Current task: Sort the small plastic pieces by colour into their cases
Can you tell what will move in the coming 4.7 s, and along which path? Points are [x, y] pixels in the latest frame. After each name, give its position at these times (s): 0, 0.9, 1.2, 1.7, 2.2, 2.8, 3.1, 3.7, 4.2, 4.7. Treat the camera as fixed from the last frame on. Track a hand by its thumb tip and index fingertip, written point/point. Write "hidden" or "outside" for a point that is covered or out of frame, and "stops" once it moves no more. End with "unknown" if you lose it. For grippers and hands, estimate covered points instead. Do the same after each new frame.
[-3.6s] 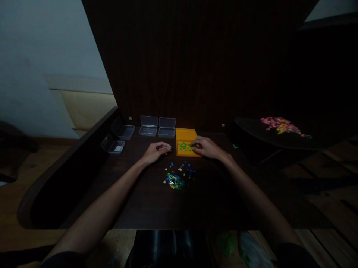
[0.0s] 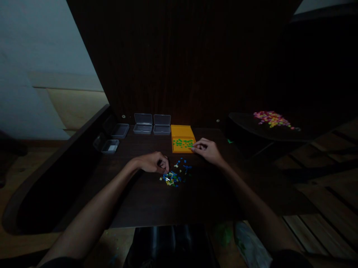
small green plastic piece: hidden hidden [169, 153] [169, 151] [173, 153] [181, 148] [179, 145] [177, 144] hidden hidden
left hand: [166, 174]/[167, 174] [171, 160]/[170, 161] [170, 154]/[168, 154] [170, 151]/[169, 151] [174, 155]/[172, 151] [173, 148]/[172, 146] [168, 143]/[165, 144] [170, 163]/[170, 161] [160, 172]/[166, 173] [160, 173]/[165, 173]
right hand: [192, 148]/[192, 148] [194, 147]/[190, 147] [195, 146]/[190, 147] [195, 145]/[190, 146] [176, 158]/[173, 154] [181, 149]/[180, 149] [179, 146]/[178, 147] [179, 145]/[177, 146] [176, 178]/[175, 178] [177, 179]/[176, 179]

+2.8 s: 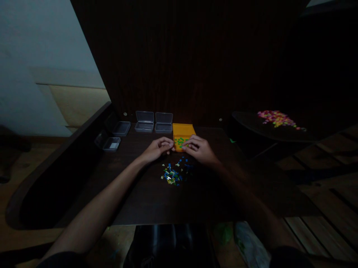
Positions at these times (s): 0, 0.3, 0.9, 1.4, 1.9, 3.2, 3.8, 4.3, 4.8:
small green plastic piece: hidden hidden hidden hidden hidden [175, 174] [183, 149] [181, 144] [181, 144]
left hand: [175, 146]/[173, 145] [169, 141]/[167, 143] [171, 161]/[172, 160] [161, 170]/[167, 171] [161, 171]/[166, 172] [163, 171]/[167, 171] stops
right hand: [183, 148]/[182, 148] [181, 144]/[180, 145] [180, 144]/[178, 144] [177, 177]/[176, 177] [178, 178]/[177, 178] [177, 177]/[177, 177] [184, 149]/[184, 150] [182, 145]/[181, 146] [182, 146]/[180, 146]

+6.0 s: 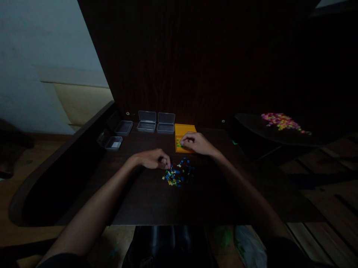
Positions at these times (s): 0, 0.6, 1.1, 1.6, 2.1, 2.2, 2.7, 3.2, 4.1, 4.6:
small green plastic piece: hidden hidden hidden [165, 171] [182, 148] [188, 144] [189, 142] hidden hidden hidden
small green plastic piece: hidden hidden hidden hidden [170, 147] [170, 147] [170, 147] [172, 148] [186, 140] [193, 143]
left hand: [168, 169]/[169, 170] [164, 171]/[168, 171] [169, 157]/[169, 158] [171, 148]/[171, 146] [170, 149]/[171, 147] [170, 149]/[170, 147] [170, 150]/[171, 148] [173, 150]/[170, 145] [172, 151]/[170, 141] [171, 150]/[171, 141]
right hand: [181, 144]/[180, 145] [172, 171]/[171, 172] [169, 172]/[168, 172] [167, 173]/[165, 172] [183, 149]/[182, 150] [189, 143]/[189, 145] [190, 142]/[188, 143] [174, 150]/[171, 149] [187, 141]/[185, 142] [194, 143]/[192, 143]

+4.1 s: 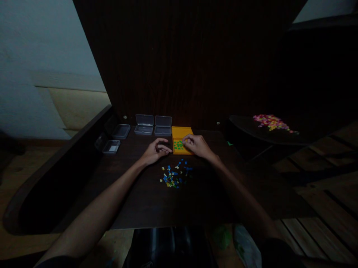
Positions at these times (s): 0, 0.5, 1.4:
small green plastic piece: [183, 142] [189, 145] [190, 144]
right hand: [184, 143]/[182, 143] [191, 145]/[189, 145] [193, 145]/[190, 144]

